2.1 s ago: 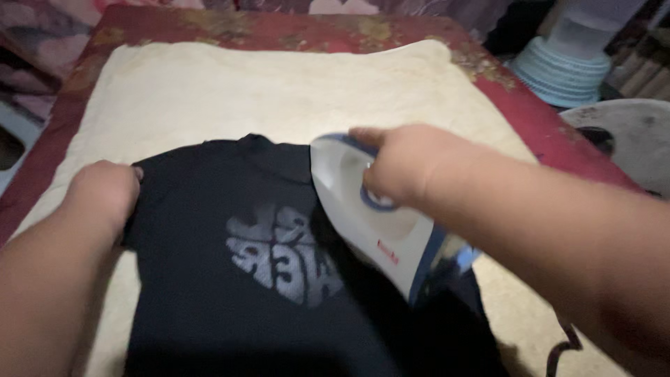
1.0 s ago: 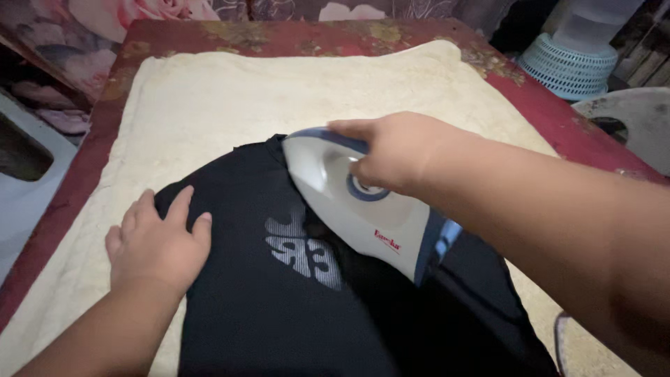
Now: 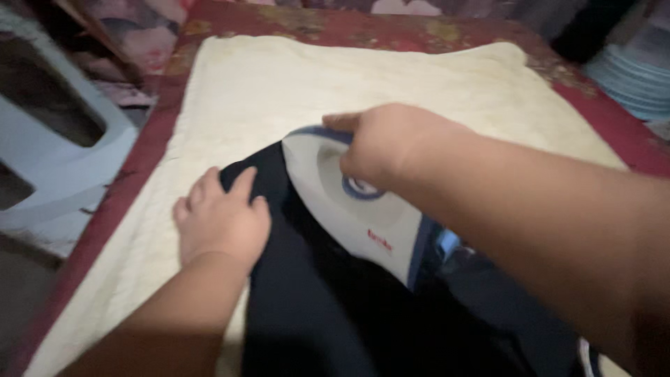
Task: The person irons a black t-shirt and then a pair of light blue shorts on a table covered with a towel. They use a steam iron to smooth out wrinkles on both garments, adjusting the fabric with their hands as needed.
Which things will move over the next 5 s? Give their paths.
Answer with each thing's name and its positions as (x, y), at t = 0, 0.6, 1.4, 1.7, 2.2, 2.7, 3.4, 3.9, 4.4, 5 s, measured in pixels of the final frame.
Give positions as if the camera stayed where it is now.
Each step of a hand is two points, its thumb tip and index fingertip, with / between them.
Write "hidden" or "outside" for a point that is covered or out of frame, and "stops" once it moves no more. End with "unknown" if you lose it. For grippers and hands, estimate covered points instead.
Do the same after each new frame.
white and blue steam iron: (364, 207) (373, 228) (360, 223) (319, 194) (333, 227) (308, 219) (284, 218) (283, 231) (323, 242) (327, 186)
black printed t-shirt: (387, 293) (392, 323) (388, 309) (400, 275) (382, 318) (401, 285) stops
left hand: (260, 200)/(244, 168) (235, 178)/(231, 183) (206, 187)/(219, 156) (208, 188)/(221, 168) (207, 197)/(215, 172) (205, 213)/(197, 183) (192, 212)/(174, 186) (193, 212)/(165, 177) (188, 213)/(165, 181) (194, 212)/(180, 180)
right hand: (362, 166)/(330, 121) (382, 187)/(347, 134) (362, 189)/(322, 137) (304, 156)/(274, 111) (320, 190)/(287, 144) (293, 183)/(263, 137) (271, 185)/(232, 138) (266, 196)/(228, 151) (313, 198)/(280, 149) (307, 142)/(287, 99)

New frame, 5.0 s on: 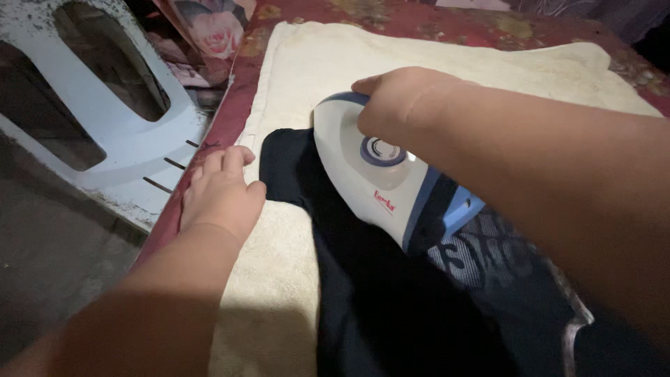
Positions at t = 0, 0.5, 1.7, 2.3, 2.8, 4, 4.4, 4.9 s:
white and blue steam iron: (389, 173) (507, 254) (534, 232) (494, 201) (475, 170) (512, 213) (582, 265) (544, 191)
left hand: (256, 186)/(245, 155) (280, 166)/(272, 132) (379, 185)/(374, 152) (309, 151)/(302, 125) (286, 150)/(282, 129) (272, 154)/(267, 130) (263, 161)/(252, 138) (302, 151)/(294, 123)
right hand: (378, 128)/(359, 84) (500, 201)/(486, 151) (533, 186)/(500, 139) (498, 158)/(479, 115) (473, 123)/(459, 82) (515, 167)/(488, 122) (581, 208)/(559, 160) (549, 141)/(539, 102)

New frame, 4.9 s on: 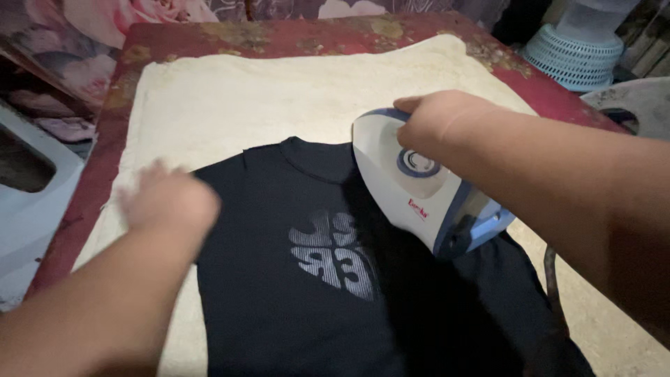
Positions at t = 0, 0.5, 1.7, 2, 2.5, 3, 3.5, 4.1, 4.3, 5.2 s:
white and blue steam iron: (423, 182) (446, 226) (463, 202) (477, 250) (467, 210) (490, 291) (512, 319) (383, 297) (363, 283) (339, 351)
left hand: (196, 195)/(184, 167) (286, 155)/(272, 152) (274, 170)/(263, 153) (272, 173)/(259, 160) (275, 170)/(263, 154) (281, 177)/(259, 147) (246, 302)/(198, 286) (217, 315)/(208, 269) (216, 323)/(197, 267) (200, 346)/(186, 336)
right hand: (412, 139)/(400, 103) (432, 178)/(424, 140) (449, 156)/(442, 119) (481, 192)/(469, 148) (460, 166)/(450, 128) (488, 237)/(476, 180) (496, 272)/(455, 203) (365, 267)/(322, 211) (341, 251)/(297, 193) (320, 318)/(270, 237)

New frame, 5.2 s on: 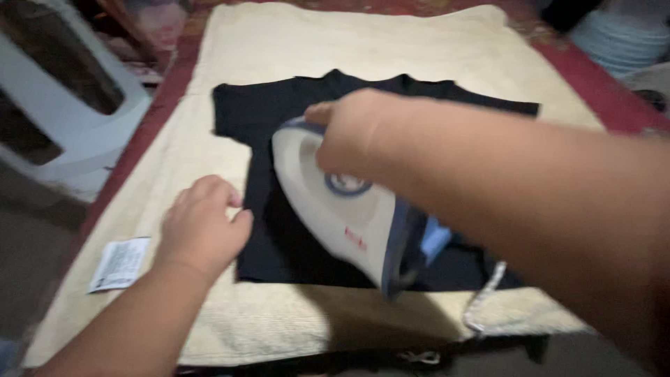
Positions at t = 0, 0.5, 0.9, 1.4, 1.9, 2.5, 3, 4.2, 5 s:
white and blue steam iron: (354, 205) (337, 231) (360, 247) (338, 248) (419, 213) (350, 127) (381, 179) (318, 156) (367, 174)
left hand: (242, 215)/(233, 205) (243, 241)/(217, 191) (240, 244)/(214, 192) (233, 258)/(196, 199) (242, 171)/(217, 159) (270, 155)/(252, 123) (237, 146)/(232, 141) (215, 143)/(220, 145) (218, 141)/(217, 149)
right hand: (344, 167)/(312, 116) (333, 198)/(281, 148) (352, 213)/(308, 159) (331, 223)/(273, 176) (408, 162)/(380, 120) (333, 80)/(321, 55) (368, 131)/(354, 97) (299, 122)/(275, 85) (351, 133)/(339, 94)

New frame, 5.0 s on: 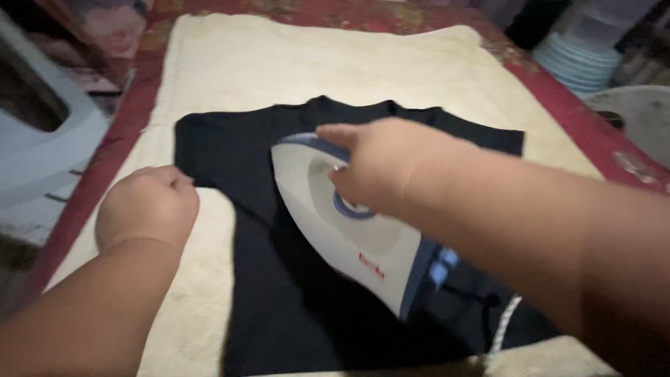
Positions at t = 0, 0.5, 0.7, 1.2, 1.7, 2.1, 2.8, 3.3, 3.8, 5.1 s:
white and blue steam iron: (358, 224) (366, 184) (356, 162) (414, 220) (404, 162) (417, 190) (414, 159) (452, 202) (457, 191) (538, 223)
left hand: (180, 180)/(180, 187) (236, 198)/(189, 182) (236, 197)/(188, 181) (226, 191)/(181, 168) (305, 163)/(296, 140) (304, 156)/(293, 135) (307, 160)/(294, 143) (298, 163)/(288, 141) (302, 158)/(289, 140) (431, 163)/(421, 152)
right hand: (339, 182)/(322, 133) (346, 141)/(330, 103) (335, 123)/(321, 90) (401, 168)/(393, 120) (392, 117)/(382, 83) (416, 142)/(403, 108) (412, 117)/(401, 85) (454, 150)/(444, 114) (465, 147)/(458, 110) (538, 165)/(537, 135)

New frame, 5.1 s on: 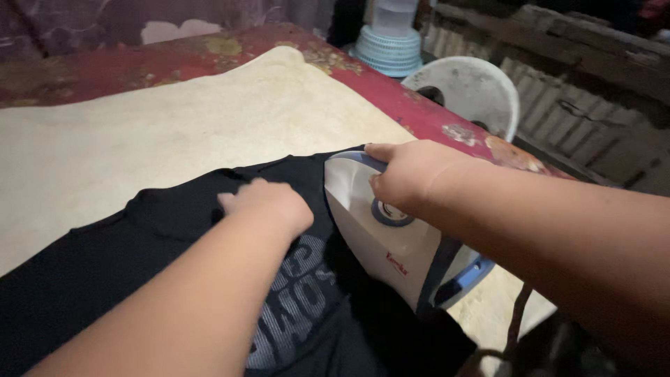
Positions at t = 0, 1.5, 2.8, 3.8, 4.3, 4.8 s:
white and blue steam iron: (400, 230) (412, 207) (385, 229) (364, 187) (442, 219) (452, 164)
left hand: (287, 213)/(277, 198) (278, 217)/(270, 220) (264, 225)/(267, 203) (274, 220)/(267, 222) (272, 216)/(264, 209) (307, 174)/(300, 157)
right hand: (376, 181)/(367, 147) (390, 164)/(374, 133) (373, 193)/(340, 156) (343, 153)/(320, 123) (422, 176)/(404, 142) (434, 126)/(419, 92)

